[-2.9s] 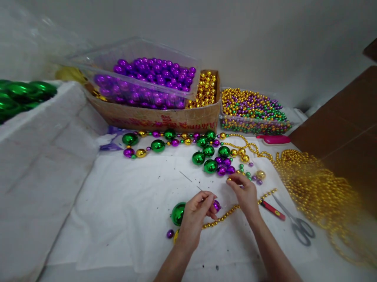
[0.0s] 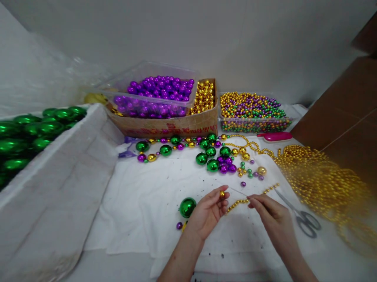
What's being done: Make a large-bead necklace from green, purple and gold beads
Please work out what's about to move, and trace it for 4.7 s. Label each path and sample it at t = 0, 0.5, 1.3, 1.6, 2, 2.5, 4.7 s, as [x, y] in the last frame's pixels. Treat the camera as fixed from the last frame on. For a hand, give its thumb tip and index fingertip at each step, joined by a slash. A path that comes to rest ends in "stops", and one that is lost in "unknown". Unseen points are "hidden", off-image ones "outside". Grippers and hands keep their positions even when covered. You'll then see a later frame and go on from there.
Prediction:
long beading needle: [239, 192] [234, 202] [234, 202] [235, 202] [226, 185] [263, 169] hidden
small gold bead: [222, 193] [211, 185] [211, 187] [228, 198] [237, 206] [250, 219] hidden
left hand: [222, 195]/[225, 188] [209, 184]/[213, 181] [210, 184]/[213, 181] [224, 188]/[229, 188] [226, 182]/[233, 183] [223, 178]/[225, 176] [211, 193]/[212, 189]
right hand: [253, 200]/[249, 200] [260, 220]/[253, 219] [256, 220]/[250, 219] [239, 204]/[234, 203] [239, 197]/[237, 203] [270, 190]/[266, 192] unknown

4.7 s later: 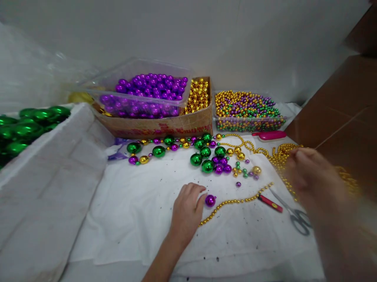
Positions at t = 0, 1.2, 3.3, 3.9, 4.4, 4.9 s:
long beading needle: hidden [239, 209] [233, 212] [221, 172] [264, 178] [260, 184]
medium purple bead: [210, 201] [206, 190] [221, 194] [245, 213] stops
left hand: [205, 196]/[207, 191] [203, 185]/[206, 180] [223, 199]/[218, 185] [230, 176]/[235, 177] [246, 175]/[251, 175] [238, 176]/[239, 171]

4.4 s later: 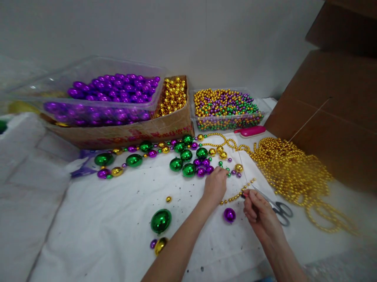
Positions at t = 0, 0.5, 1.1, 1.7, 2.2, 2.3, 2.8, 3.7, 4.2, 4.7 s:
long beading needle: [244, 179] [240, 185] [223, 209] [224, 208] [224, 212] [224, 212] [228, 197] [240, 197] [256, 194] [241, 195]
small green bead: hidden [218, 178] [199, 183] [203, 186] [201, 186] [201, 186] [221, 186] [234, 186] [250, 182] [236, 187]
medium gold bead: [239, 168] [239, 168] [239, 168] [239, 168] [239, 168] [239, 168] [239, 168] [239, 168] [240, 168] [214, 170]
left hand: [228, 176]/[232, 175] [218, 179]/[219, 174] [198, 182]/[198, 179] [201, 184]/[202, 185] [198, 183]/[201, 185] [199, 183]/[201, 185] [211, 185]/[212, 183] [216, 176]/[218, 169] [242, 169]/[241, 163] [215, 169]/[216, 162]
right hand: [250, 192]/[245, 194] [249, 201]/[240, 198] [244, 234]/[236, 227] [246, 234]/[239, 227] [246, 237]/[238, 230] [246, 237]/[237, 231] [239, 215]/[232, 213] [253, 214]/[246, 211] [269, 214]/[260, 209] [256, 218]/[248, 214]

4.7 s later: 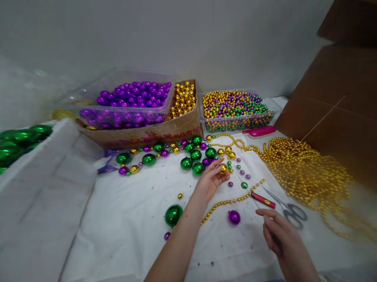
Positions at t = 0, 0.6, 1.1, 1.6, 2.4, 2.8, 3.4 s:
long beading needle: [250, 193] [234, 204] [232, 200] [237, 203] [220, 188] [214, 180] [262, 155]
small green bead: [244, 185] [229, 197] [228, 194] [233, 197] [227, 202] [229, 200] [233, 197]
medium gold bead: [223, 168] [210, 173] [215, 175] [217, 180] [221, 195] [222, 213] [239, 198]
left hand: [224, 168]/[224, 161] [208, 172]/[208, 171] [213, 176]/[212, 169] [216, 180]/[217, 173] [214, 177]/[219, 178] [216, 174]/[221, 175] [228, 172]/[235, 173]
right hand: [265, 216]/[257, 213] [251, 225]/[245, 223] [249, 223]/[243, 219] [250, 222]/[245, 219] [238, 208]/[237, 196] [229, 199]/[224, 201] [263, 195]/[263, 202]

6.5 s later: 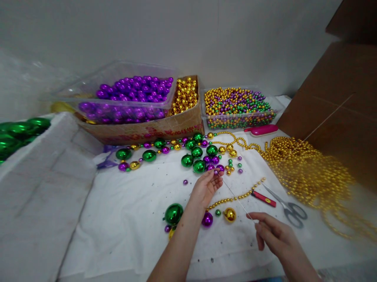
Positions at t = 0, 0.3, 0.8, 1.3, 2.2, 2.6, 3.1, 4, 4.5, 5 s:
long beading needle: [234, 196] [233, 194] [240, 192] [232, 200] [229, 202] [232, 201] [231, 200] [229, 198] [209, 171] [232, 166]
small light purple bead: [216, 172] [222, 177] [234, 181] [226, 192] [223, 193] [226, 193] [230, 198] [237, 210] [220, 191] [227, 192]
large green bead: [199, 167] [199, 167] [200, 165] [202, 167] [206, 172] [212, 181] [217, 187] [217, 186] [212, 181] [237, 192]
left hand: [215, 171]/[217, 170] [222, 175]/[226, 174] [203, 169]/[200, 159] [197, 166]/[200, 164] [201, 172]/[204, 167] [209, 182]/[211, 170] [216, 192]/[216, 176] [215, 188]/[216, 179] [203, 167]/[210, 167] [227, 165]/[232, 161]
right hand: [255, 221]/[247, 217] [249, 216]/[243, 214] [250, 210]/[245, 208] [246, 221]/[242, 220] [244, 223]/[240, 223] [245, 222]/[240, 219] unknown

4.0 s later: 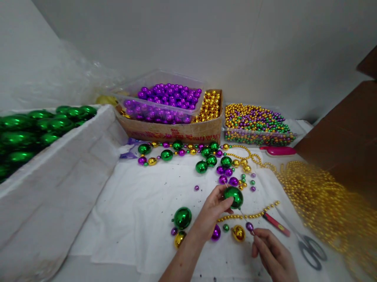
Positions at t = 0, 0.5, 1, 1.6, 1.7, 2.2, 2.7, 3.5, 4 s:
long beading needle: [242, 213] [230, 180] [252, 180] [263, 186] [256, 199] [247, 209] [246, 210] stops
small light purple bead: [250, 227] [242, 202] [245, 205] stops
large green bead: [233, 197] [233, 191] [262, 207] stops
small gold bead: hidden hidden [247, 186] [239, 185] [233, 184] [223, 184] stops
left hand: [233, 199]/[233, 189] [225, 175]/[232, 177] [246, 178]/[251, 175] [239, 183]/[241, 182] [233, 183]/[235, 182] [223, 183]/[224, 182] stops
right hand: [256, 237]/[252, 237] [248, 209]/[244, 192] [270, 190]/[262, 190] [281, 208]/[270, 200] [271, 215]/[261, 208] [270, 235]/[258, 226] [273, 239]/[259, 229] [272, 242]/[259, 231] [274, 242]/[260, 232]

